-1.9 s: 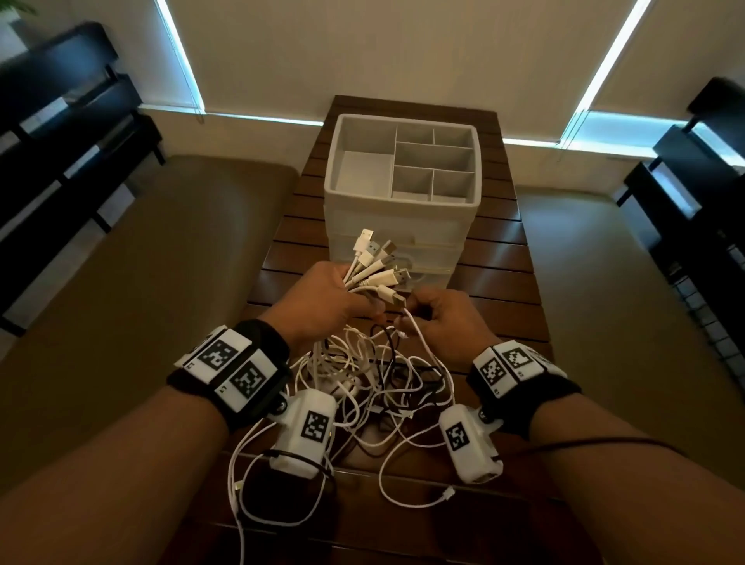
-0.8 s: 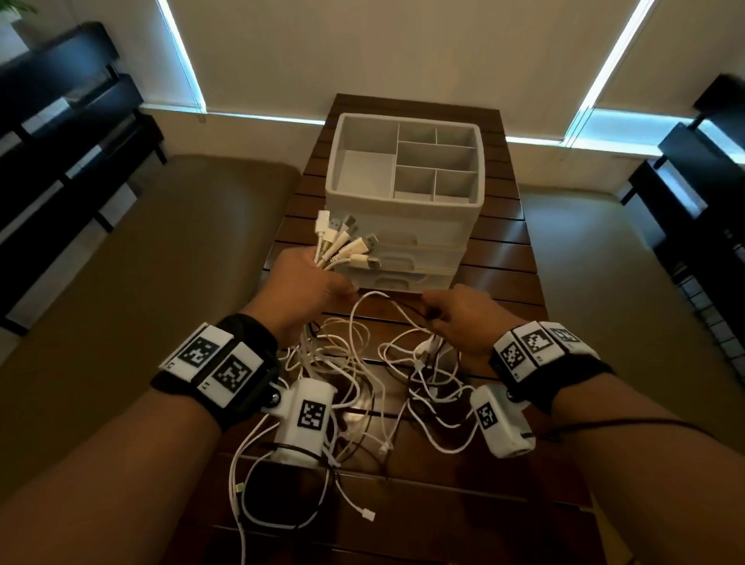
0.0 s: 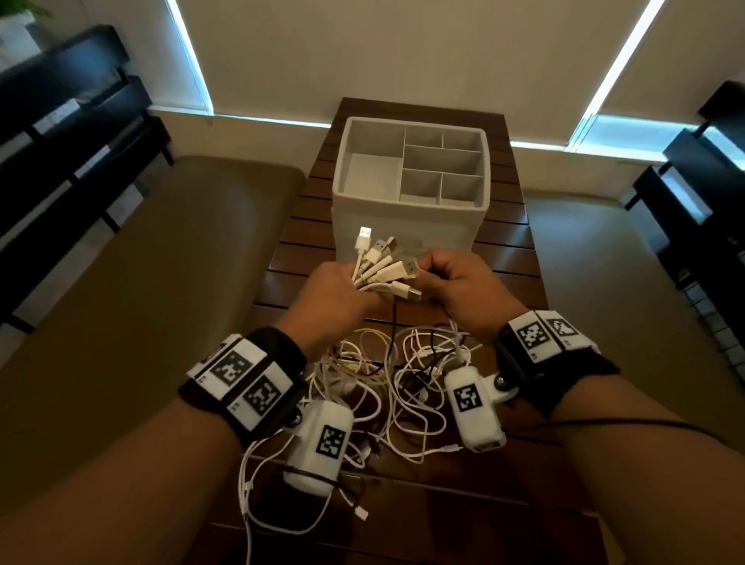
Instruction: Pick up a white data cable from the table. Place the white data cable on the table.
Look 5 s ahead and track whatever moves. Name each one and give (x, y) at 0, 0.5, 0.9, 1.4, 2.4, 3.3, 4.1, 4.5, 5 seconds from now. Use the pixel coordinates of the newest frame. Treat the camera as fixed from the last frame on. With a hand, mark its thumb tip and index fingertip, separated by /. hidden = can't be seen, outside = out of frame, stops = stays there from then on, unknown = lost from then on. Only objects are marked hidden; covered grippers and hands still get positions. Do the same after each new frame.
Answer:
bundle of white data cables: (349, 320) (316, 303) (285, 298) (308, 310) (236, 251) (224, 249) (352, 308) (325, 338) (322, 315)
thin black cable: (396, 309) (399, 293) (379, 330) (375, 379) (330, 344) (348, 250) (369, 324) (346, 366) (354, 336)
left hand: (395, 298)/(396, 291) (355, 295)/(357, 276) (308, 272)/(314, 268) (342, 287)/(349, 285) (286, 207)/(281, 216) (270, 176)/(256, 193) (385, 282)/(382, 284) (338, 306)/(325, 311) (352, 283)/(348, 294)
right hand: (411, 274)/(412, 286) (437, 319)/(443, 335) (472, 327)/(466, 327) (460, 355)/(463, 362) (403, 321)/(412, 337) (450, 280)/(448, 280) (415, 318)/(406, 305) (430, 357)/(420, 350) (405, 374)/(406, 375)

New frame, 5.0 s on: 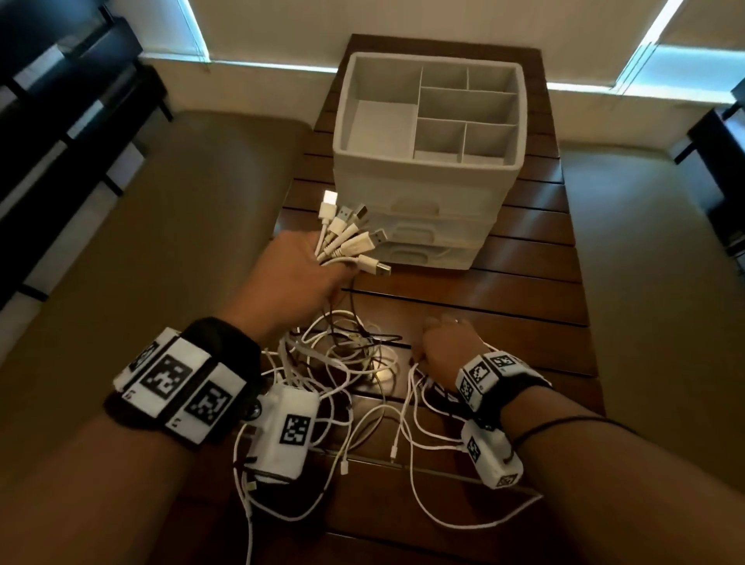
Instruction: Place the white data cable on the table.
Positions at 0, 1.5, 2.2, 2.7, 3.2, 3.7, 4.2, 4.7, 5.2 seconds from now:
bundle of white data cables: (317, 303) (346, 303) (366, 296) (355, 289) (357, 278) (293, 273) (275, 270) (235, 253) (308, 329)
white data cable: (419, 384) (379, 315) (426, 317) (433, 304) (415, 311) (395, 288) (387, 263) (376, 251) (338, 429)
left hand: (353, 263)/(346, 278) (361, 205)/(360, 266) (407, 255)/(389, 285) (399, 261)/(401, 264) (400, 244)/(396, 243) (335, 216)/(331, 224) (321, 210)/(323, 208) (283, 165)/(275, 171) (347, 304)/(331, 311)
right hand: (417, 357)/(417, 356) (392, 331)/(400, 338) (409, 257)/(400, 258) (403, 254)/(398, 257) (412, 284)/(403, 294) (447, 308)/(456, 319) (412, 314)/(408, 299) (414, 291)/(412, 282) (389, 407)/(360, 419)

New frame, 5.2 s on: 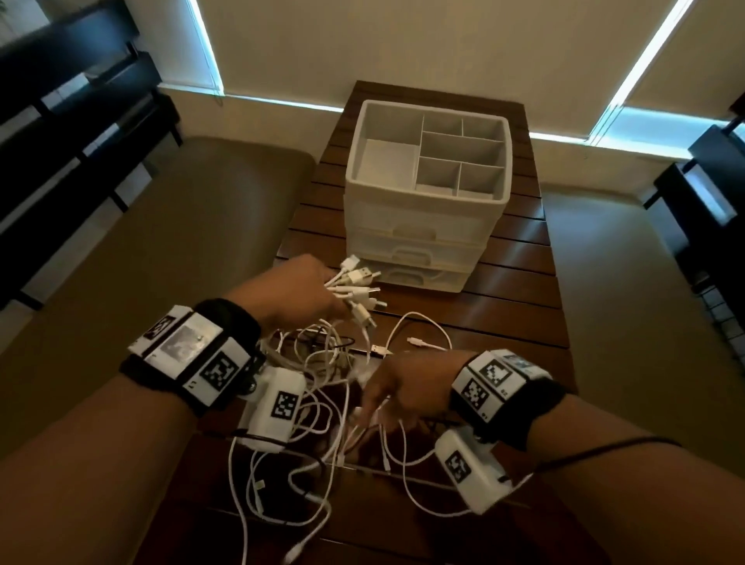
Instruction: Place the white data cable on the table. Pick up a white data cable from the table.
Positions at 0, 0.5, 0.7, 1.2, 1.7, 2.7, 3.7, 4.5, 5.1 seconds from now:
bundle of white data cables: (320, 332) (310, 337) (308, 342) (327, 334) (342, 336) (369, 344) (339, 292) (331, 277) (331, 293)
white data cable: (417, 317) (409, 314) (408, 313) (410, 299) (402, 323) (420, 318) (409, 340) (420, 277) (392, 322)
left hand: (355, 312)/(342, 317) (338, 302)/(338, 306) (344, 308)/(340, 314) (360, 298)/(353, 305) (379, 282)/(364, 298) (421, 305)/(418, 308) (392, 249)/(389, 240) (383, 242)/(367, 235) (387, 257)/(378, 261)
right hand: (389, 408)/(362, 420) (392, 352)/(396, 355) (395, 355)/(400, 354) (394, 335)/(400, 347) (413, 320)/(424, 338) (408, 322)/(422, 311) (420, 352)/(423, 357) (427, 307)/(426, 323) (411, 329)/(421, 362)

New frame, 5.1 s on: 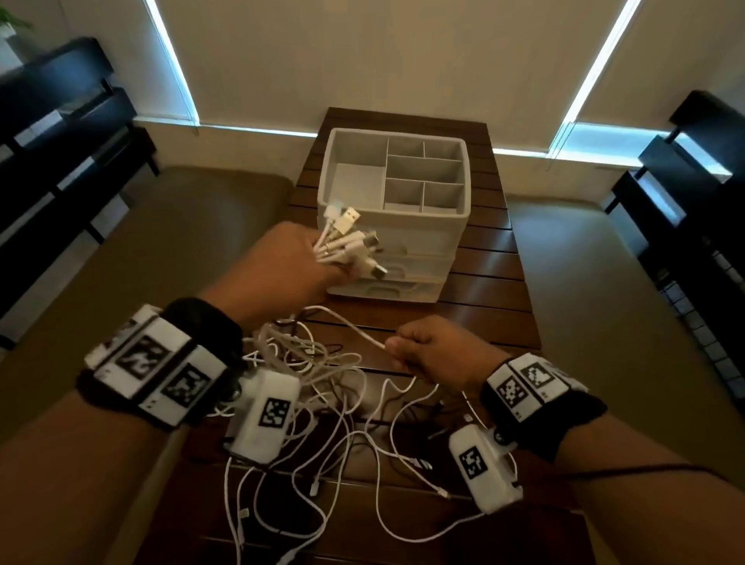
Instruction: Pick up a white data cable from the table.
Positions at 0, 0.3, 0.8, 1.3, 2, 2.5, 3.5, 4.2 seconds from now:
bundle of white data cables: (305, 309) (285, 304) (340, 373) (332, 370) (331, 372) (330, 373) (350, 363) (338, 345)
white data cable: (361, 332) (347, 391) hidden hidden hidden hidden hidden hidden
black data cable: (425, 437) (424, 446) (423, 457) (427, 450) (424, 441) (425, 445) (404, 368) (392, 386)
left hand: (356, 272)/(348, 276) (334, 266)/(319, 280) (389, 351)/(365, 364) (379, 346)/(359, 360) (380, 348)/(362, 362) (380, 347)/(362, 362) (388, 306)/(391, 336) (375, 295)/(367, 305)
right hand: (385, 339)/(396, 369) (368, 451)/(360, 456) (403, 455)/(428, 453) (420, 433)/(418, 434) (444, 422)/(448, 426) (453, 425)/(447, 415) (390, 324)/(407, 305) (369, 366)/(384, 378)

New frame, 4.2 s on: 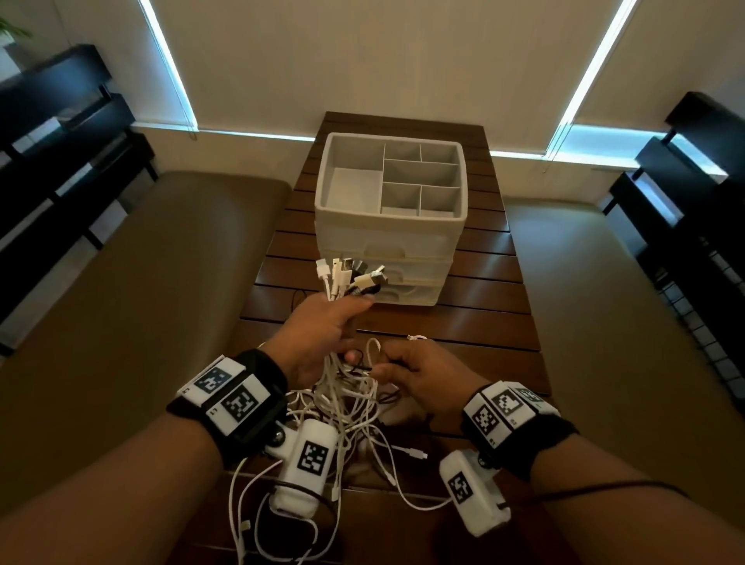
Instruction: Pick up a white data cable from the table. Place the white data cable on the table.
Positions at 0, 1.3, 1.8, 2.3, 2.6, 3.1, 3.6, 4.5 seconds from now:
bundle of white data cables: (335, 350) (346, 330) (280, 301) (328, 338) (326, 383) (309, 394) (306, 380) (321, 347)
black data cable: (390, 390) (416, 364) (386, 321) (407, 347) (389, 405) (386, 423) (383, 440) (387, 431)
white data cable: (427, 368) (427, 368) (427, 368) (427, 368) (427, 368) (427, 368) (427, 368) (367, 313)
left hand: (372, 299)/(364, 309) (381, 306)/(385, 301) (299, 263)/(294, 270) (389, 331)/(387, 311) (352, 400)/(343, 388) (347, 397)/(340, 400) (345, 368)/(332, 375) (348, 290)/(335, 313)
right hand: (366, 370)/(382, 382) (386, 314)/(384, 322) (451, 332)/(452, 343) (391, 318)/(407, 307) (425, 415)/(396, 409) (439, 348)/(431, 336) (439, 349)/(441, 357) (352, 353)/(365, 345)

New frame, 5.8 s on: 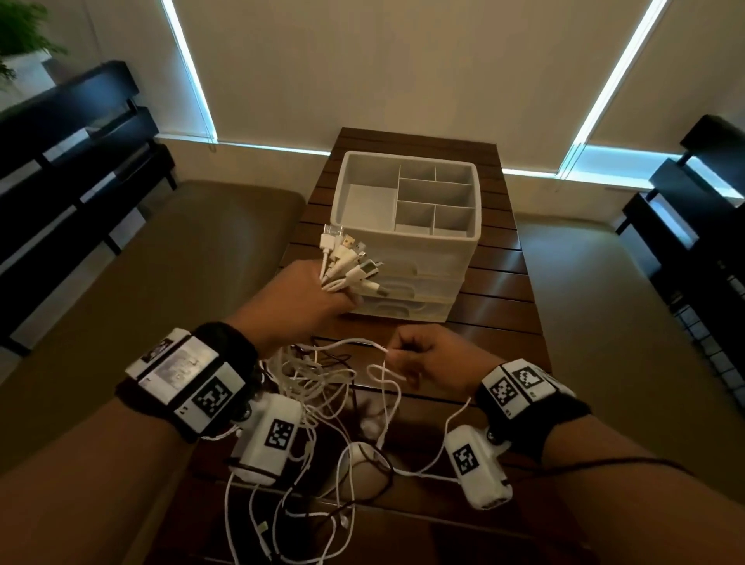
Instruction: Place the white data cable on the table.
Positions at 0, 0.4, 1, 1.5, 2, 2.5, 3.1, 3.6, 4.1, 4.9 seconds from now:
bundle of white data cables: (314, 338) (327, 341) (302, 328) (329, 380) (343, 377) (354, 377) (342, 351) (340, 334) (320, 327) (313, 317)
black data cable: (378, 472) (391, 476) (382, 468) (386, 465) (389, 457) (398, 463) (355, 507) (362, 503) (394, 468) (402, 453)
white data cable: (370, 346) (389, 323) (398, 378) (358, 529) (356, 518) (379, 514) (404, 480) (412, 466) hidden hidden
white data cable: (442, 448) (442, 448) (442, 448) (442, 448) (437, 364) (425, 355) (370, 355) (377, 327) (416, 345) (420, 295)
left hand: (357, 297)/(356, 302) (367, 305)/(360, 309) (325, 255)/(325, 269) (366, 330)/(351, 338) (383, 336)/(367, 346) (391, 329)/(390, 351) (383, 277)/(377, 306) (374, 249)/(361, 286) (362, 268)/(355, 286) (335, 226)/(331, 247)
right hand: (381, 357)/(388, 366) (395, 336)/(400, 340) (411, 387)/(410, 391) (445, 416)/(446, 413) (428, 398)/(427, 403) (407, 318)/(411, 308) (360, 361)/(358, 358) (372, 327)/(373, 337) (424, 343)/(435, 353) (446, 348)/(451, 358)

